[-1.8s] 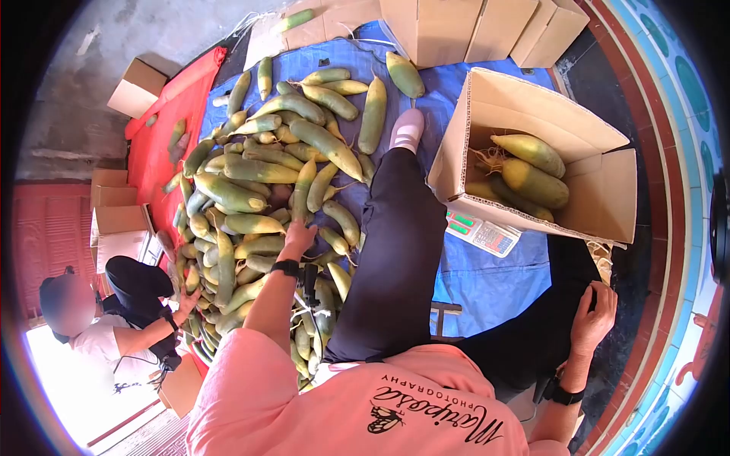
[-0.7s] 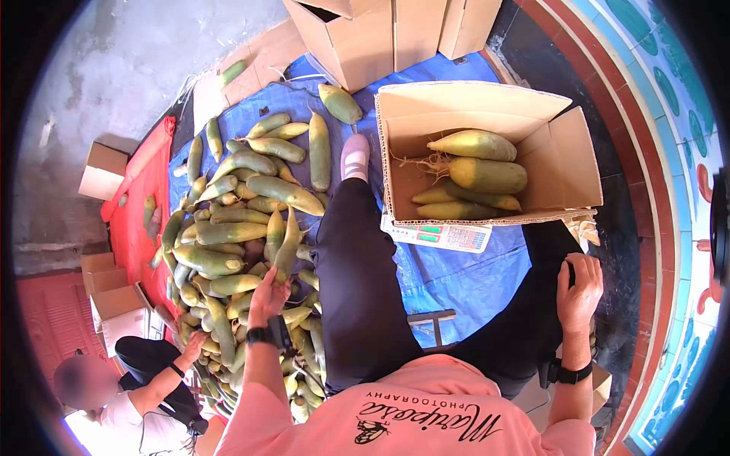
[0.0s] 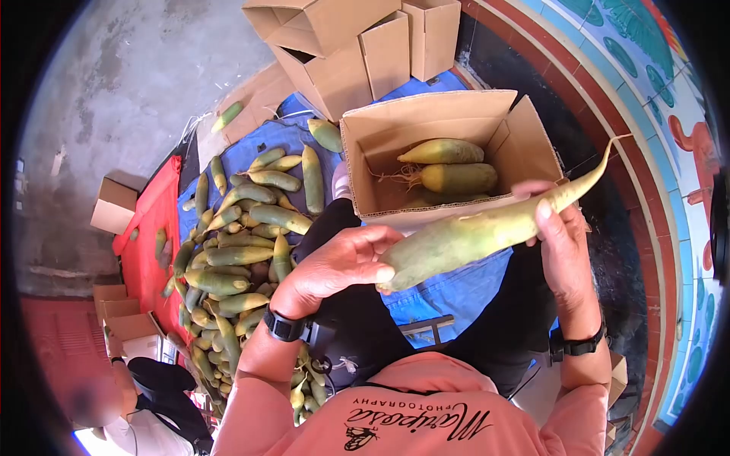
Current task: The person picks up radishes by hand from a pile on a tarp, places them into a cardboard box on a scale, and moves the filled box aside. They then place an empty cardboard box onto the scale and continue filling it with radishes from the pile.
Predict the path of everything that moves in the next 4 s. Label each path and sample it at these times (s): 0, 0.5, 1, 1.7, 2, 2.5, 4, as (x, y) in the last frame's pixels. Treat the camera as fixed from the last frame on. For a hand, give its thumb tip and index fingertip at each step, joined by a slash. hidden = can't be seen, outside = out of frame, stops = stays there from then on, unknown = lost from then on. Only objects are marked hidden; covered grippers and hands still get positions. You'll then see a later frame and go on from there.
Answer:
long curved green radish: (473, 236) (471, 171) (423, 198) stops
tapered green and yellow radish: (282, 256) (282, 256) (282, 256) (282, 256) (282, 256) (281, 255) (405, 166)
left hand: (397, 272)/(410, 242) (388, 223)/(380, 212) (386, 223)/(378, 217) (271, 217)/(271, 210) (279, 292)/(275, 288) (300, 283)/(287, 284) (376, 220)/(369, 191)
right hand: (538, 203)/(518, 189) (495, 152)/(497, 157) (476, 168)/(477, 174) (545, 245)/(544, 242) (544, 240)/(543, 239) (541, 237)/(540, 234) (440, 138)/(431, 147)

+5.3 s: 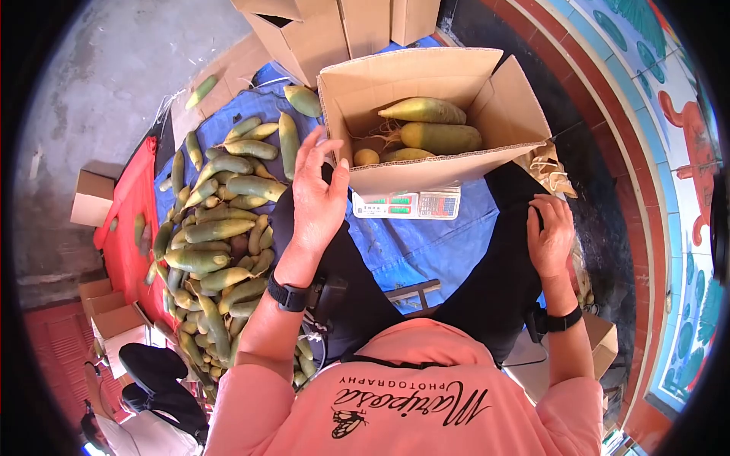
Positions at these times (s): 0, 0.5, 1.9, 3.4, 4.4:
left hand: (341, 163)/(339, 142) (341, 163)/(328, 136) (326, 118)/(315, 124) (324, 113)/(311, 127) (225, 253)/(230, 260)
right hand: (535, 210)/(536, 205) (539, 203)/(543, 197) (535, 131)/(528, 137) (541, 192)/(543, 189) (540, 192)/(540, 187)

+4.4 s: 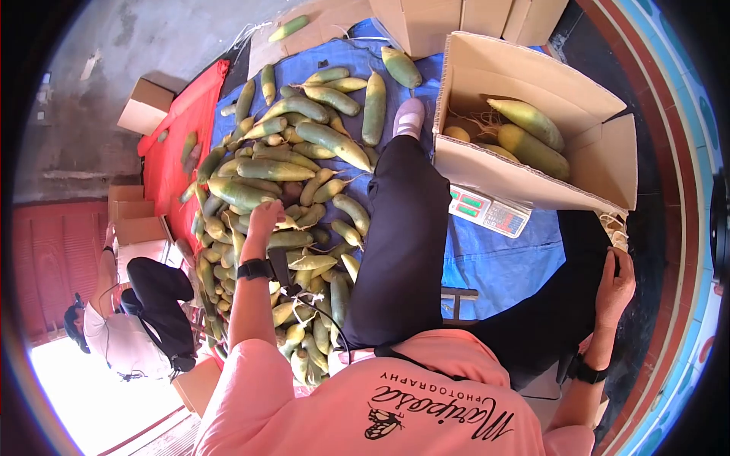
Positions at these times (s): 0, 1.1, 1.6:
left hand: (277, 198)/(281, 206) (344, 251)/(340, 246) (368, 234)/(354, 234)

